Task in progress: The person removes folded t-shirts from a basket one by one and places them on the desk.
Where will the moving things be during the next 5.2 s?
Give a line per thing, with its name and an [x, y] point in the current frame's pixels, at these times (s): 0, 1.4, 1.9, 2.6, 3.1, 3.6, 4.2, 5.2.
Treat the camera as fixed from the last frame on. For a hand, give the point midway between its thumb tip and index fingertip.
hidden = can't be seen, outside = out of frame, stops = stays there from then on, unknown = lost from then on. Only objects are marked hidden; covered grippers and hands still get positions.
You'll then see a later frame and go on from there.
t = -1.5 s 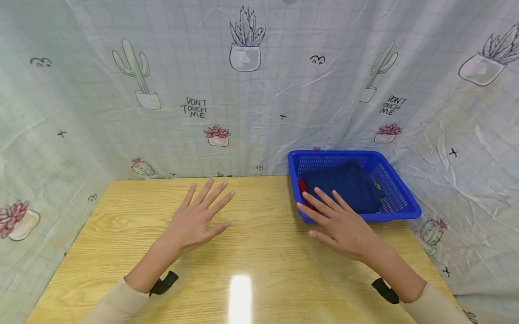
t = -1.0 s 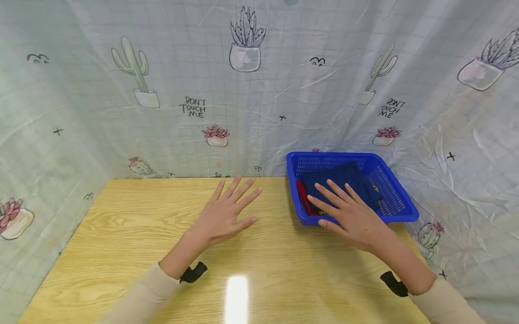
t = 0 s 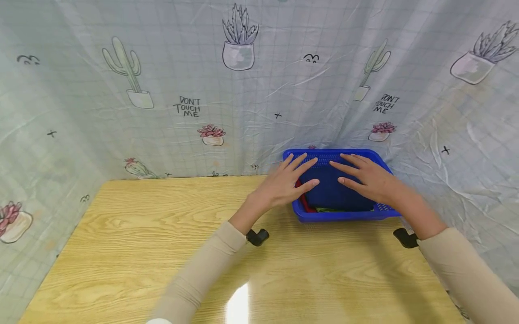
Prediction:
folded navy blue t-shirt: [334, 189] [341, 187] [340, 185] [340, 187] [340, 186] [344, 174] [321, 169] [273, 175]
left hand: [316, 170] [322, 180] [324, 180] [320, 179] [320, 177] [323, 167] [300, 160] [255, 165]
right hand: [334, 173] [346, 169] [349, 170] [345, 177] [346, 178] [353, 163] [333, 156] [288, 161]

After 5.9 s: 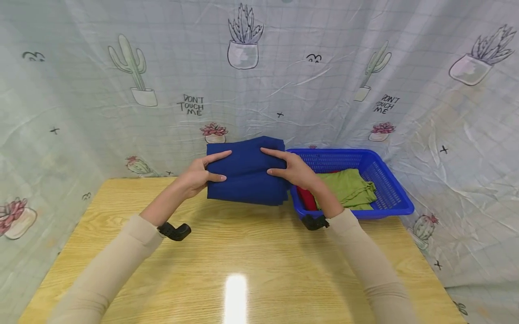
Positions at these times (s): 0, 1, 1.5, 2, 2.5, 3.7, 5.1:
folded navy blue t-shirt: [247, 172] [201, 174] [186, 179] [182, 193] stops
left hand: [227, 165] [181, 170] [165, 174] [161, 190] [163, 190] [165, 191] [217, 192]
right hand: [262, 161] [216, 164] [200, 169] [202, 183] [201, 184] [213, 184] [231, 189]

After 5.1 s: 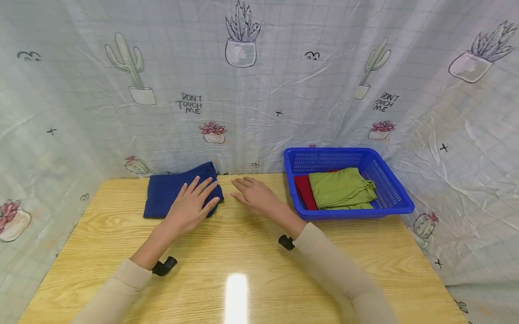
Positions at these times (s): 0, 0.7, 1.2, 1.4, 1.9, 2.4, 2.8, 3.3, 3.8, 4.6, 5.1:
left hand: [216, 192] [234, 191] [249, 188] [258, 187] [276, 187] [293, 187] [302, 188] [318, 184] [335, 167] [331, 162] [328, 177]
right hand: [230, 188] [267, 180] [293, 180] [305, 178] [327, 173] [340, 166] [350, 163] [364, 155] [372, 148] [354, 167] [353, 177]

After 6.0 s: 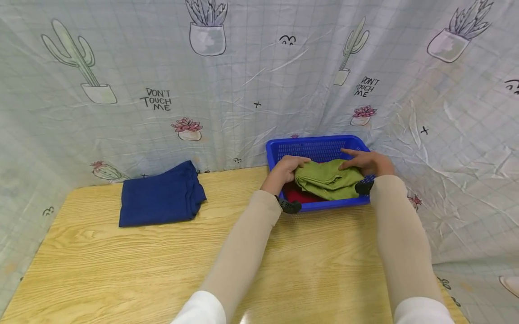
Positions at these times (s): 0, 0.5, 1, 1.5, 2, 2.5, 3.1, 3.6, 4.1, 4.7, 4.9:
folded lime green t-shirt: [328, 179] [328, 180] [329, 176] [336, 168] [335, 163] [328, 162] [306, 164] [291, 165] [272, 169] [264, 169] [259, 170]
left hand: [307, 163] [310, 168] [310, 166] [312, 160] [308, 153] [298, 156] [276, 160] [261, 161] [248, 167] [240, 170] [236, 171]
right hand: [340, 159] [329, 164] [335, 161] [343, 148] [345, 139] [336, 137] [316, 142] [303, 145] [288, 150] [279, 153] [275, 155]

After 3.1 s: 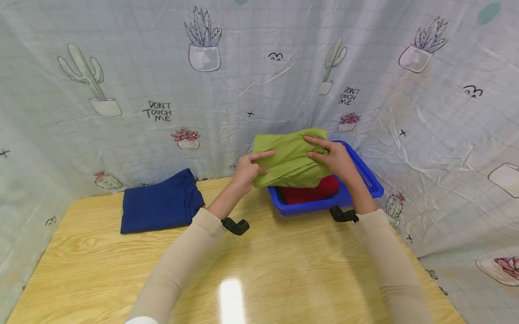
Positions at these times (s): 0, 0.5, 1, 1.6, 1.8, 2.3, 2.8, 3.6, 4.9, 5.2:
folded lime green t-shirt: [291, 159] [277, 159] [263, 163] [256, 165] [252, 165] [242, 168] [229, 171] [211, 182] [186, 204] [179, 207]
left hand: [269, 163] [255, 164] [243, 169] [236, 172] [232, 174] [224, 177] [212, 181] [192, 190] [166, 209] [160, 214]
right hand: [304, 145] [292, 148] [278, 153] [271, 155] [267, 157] [259, 159] [246, 163] [230, 172] [204, 196] [198, 199]

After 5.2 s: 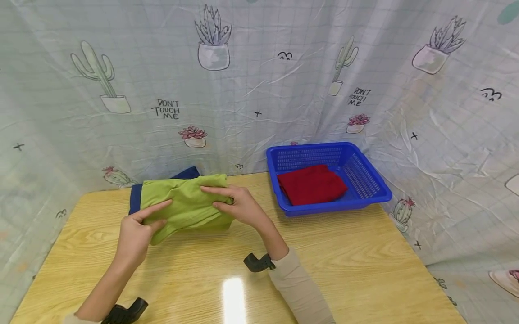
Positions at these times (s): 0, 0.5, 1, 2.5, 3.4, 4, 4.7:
folded lime green t-shirt: [185, 205] [170, 217] [152, 240] [146, 248] stops
left hand: [166, 211] [150, 222] [128, 234] [122, 245] [138, 226] [179, 213] [211, 196]
right hand: [204, 198] [188, 208] [174, 224] [167, 230] [190, 221] [224, 206] [255, 189]

